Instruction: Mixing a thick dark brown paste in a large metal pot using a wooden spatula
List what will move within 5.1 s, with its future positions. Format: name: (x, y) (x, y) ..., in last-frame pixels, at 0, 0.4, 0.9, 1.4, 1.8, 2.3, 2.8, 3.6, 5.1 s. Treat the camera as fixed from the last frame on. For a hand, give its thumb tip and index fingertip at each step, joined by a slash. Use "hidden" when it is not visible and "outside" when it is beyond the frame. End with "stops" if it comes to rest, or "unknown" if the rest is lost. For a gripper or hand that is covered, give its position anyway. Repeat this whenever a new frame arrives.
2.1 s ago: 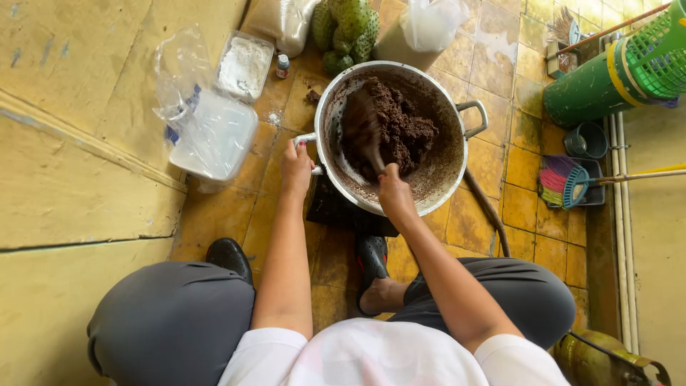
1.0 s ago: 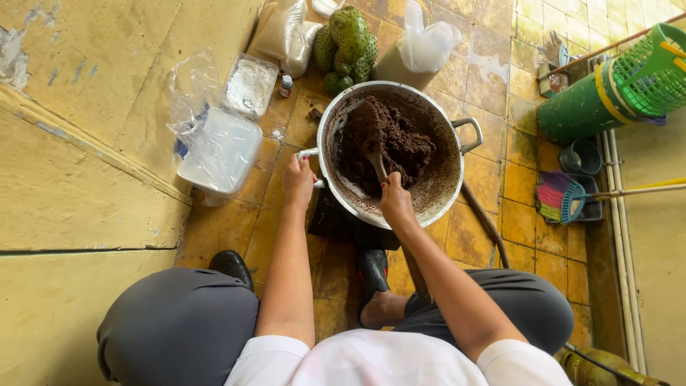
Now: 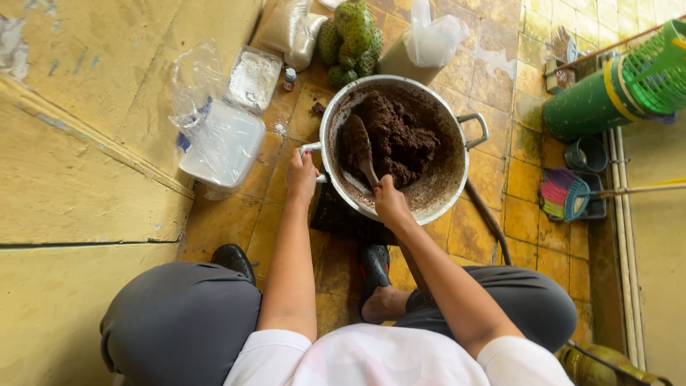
long wooden spatula: (373, 179) (380, 177) (371, 182) (373, 182) (373, 179) (543, 166) (499, 197) (470, 173) (440, 199)
right hand: (377, 190)/(379, 188) (380, 189)/(381, 187) (374, 194)/(375, 192) (376, 189)/(378, 187) (374, 192)/(377, 189) (517, 171)/(534, 170) (476, 186)/(480, 180) (453, 167)/(455, 156) (441, 206)/(446, 203)

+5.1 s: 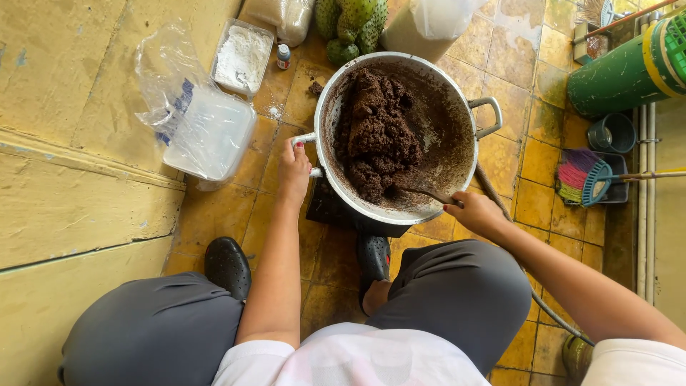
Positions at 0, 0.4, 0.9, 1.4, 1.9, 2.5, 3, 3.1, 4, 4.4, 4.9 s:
long wooden spatula: (442, 198) (417, 194) (440, 190) (459, 194) (486, 207) (395, 187) (432, 187) (441, 188) (511, 119) (473, 70) (469, 91)
right hand: (443, 207)/(448, 202) (424, 200)/(421, 201) (445, 187)/(440, 202) (465, 188)/(449, 202) (483, 210)/(487, 215) (401, 190)/(398, 194) (442, 185)/(426, 200) (451, 187)/(432, 200) (496, 120)/(503, 115) (463, 78)/(462, 67) (480, 91)/(468, 97)

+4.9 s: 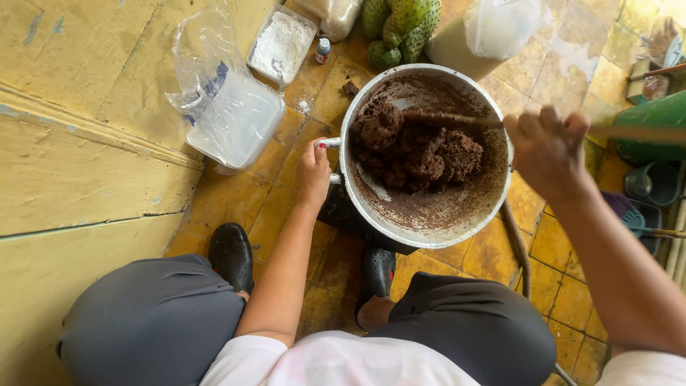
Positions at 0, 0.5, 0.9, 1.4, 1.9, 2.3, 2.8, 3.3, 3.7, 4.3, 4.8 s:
long wooden spatula: (520, 124) (555, 167) (538, 80) (474, 63) (524, 172) (538, 206) (563, 203) (563, 221) (522, 202) (598, 232) (531, 213)
right hand: (532, 127)/(517, 131) (537, 164)/(530, 160) (528, 83)/(524, 79) (446, 90)/(446, 97) (524, 179)/(508, 172) (516, 212)/(503, 199) (564, 223)/(539, 208) (528, 216)/(524, 211) (489, 199)/(485, 186) (566, 226)/(576, 208) (500, 192)/(508, 181)

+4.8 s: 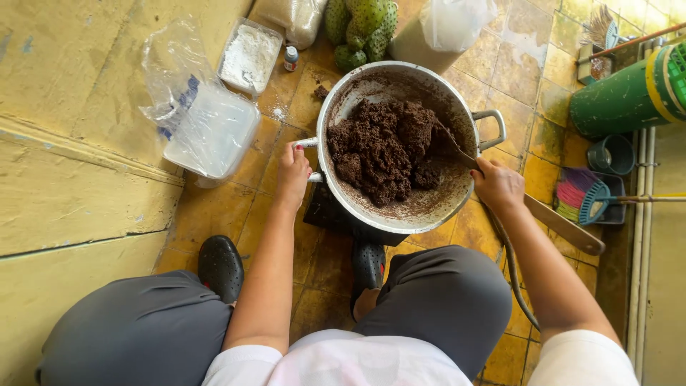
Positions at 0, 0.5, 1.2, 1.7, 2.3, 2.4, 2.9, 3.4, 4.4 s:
long wooden spatula: (502, 189) (494, 194) (495, 194) (492, 191) (549, 198) (526, 216) (425, 209) (415, 205) (429, 206)
right hand: (471, 173)/(477, 162) (477, 188)/(473, 172) (475, 190)/(470, 180) (471, 186)/(464, 178) (515, 192)/(530, 194) (497, 215)/(500, 206) (429, 216)/(434, 211) (422, 209)/(421, 217) (437, 201)/(424, 216)

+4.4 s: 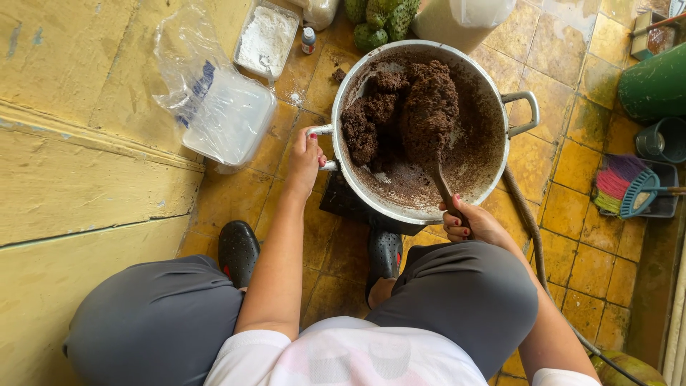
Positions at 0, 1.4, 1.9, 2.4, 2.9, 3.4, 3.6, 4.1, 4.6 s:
long wooden spatula: (447, 197) (497, 217) (422, 194) (424, 183) (448, 187) (404, 173) (411, 171) (471, 185) (553, 192)
right hand: (456, 193)/(441, 208) (484, 214)/(483, 209) (431, 201)/(427, 200) (432, 182)/(423, 189) (455, 186)/(439, 192) (411, 178)/(405, 180) (418, 174)/(408, 178) (478, 197)/(472, 192) (523, 178)/(541, 178)

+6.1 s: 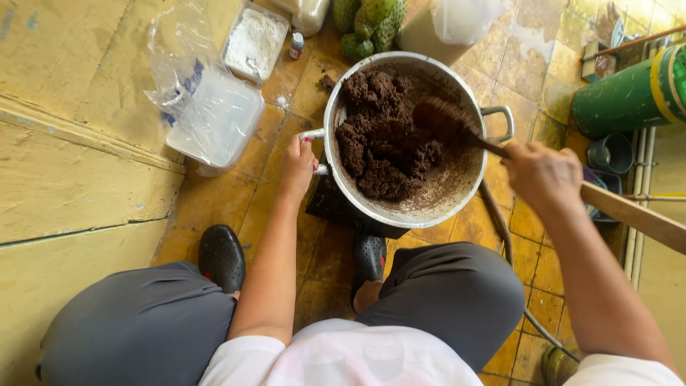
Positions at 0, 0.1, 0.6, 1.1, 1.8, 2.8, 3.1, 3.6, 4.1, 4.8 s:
long wooden spatula: (531, 165) (544, 159) (497, 87) (469, 53) (487, 182) (445, 29) (466, 87) (487, 180) (469, 163) (462, 156)
right hand: (503, 157)/(511, 162) (514, 147)/(516, 144) (478, 91)/(477, 80) (453, 63)/(452, 57) (487, 188)/(473, 174) (443, 59)/(414, 49) (450, 99)/(441, 91) (497, 187)/(478, 172) (479, 176)/(463, 154) (475, 174)/(465, 151)

